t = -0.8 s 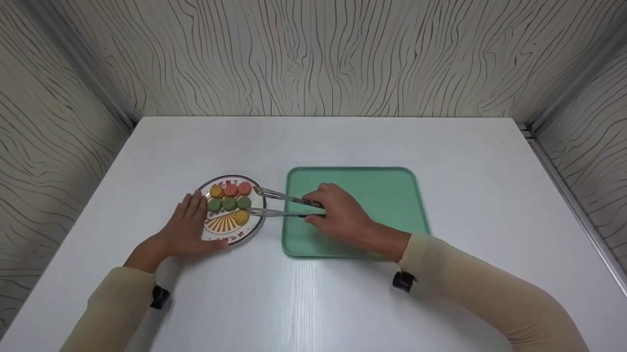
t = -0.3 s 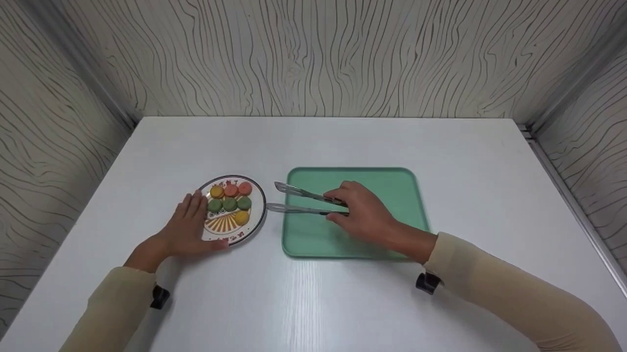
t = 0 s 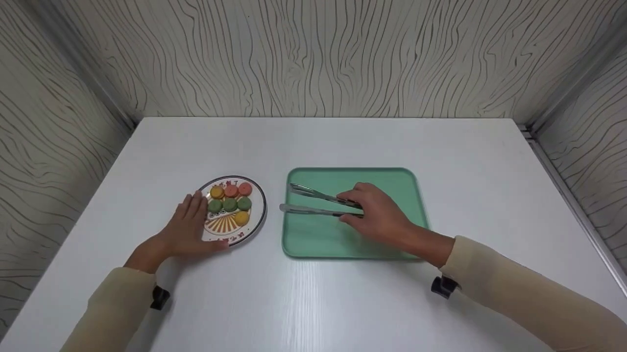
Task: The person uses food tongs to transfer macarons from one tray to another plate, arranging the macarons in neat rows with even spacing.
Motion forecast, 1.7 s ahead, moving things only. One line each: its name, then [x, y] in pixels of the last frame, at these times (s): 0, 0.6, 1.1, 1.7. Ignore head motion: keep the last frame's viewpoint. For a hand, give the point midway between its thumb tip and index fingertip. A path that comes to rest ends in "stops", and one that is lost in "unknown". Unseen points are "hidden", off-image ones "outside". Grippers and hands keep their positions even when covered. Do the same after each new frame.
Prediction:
metal food tongs: [331, 204] [353, 206] [379, 200] [409, 189]
right hand: [346, 218] [368, 219] [392, 213] [425, 204]

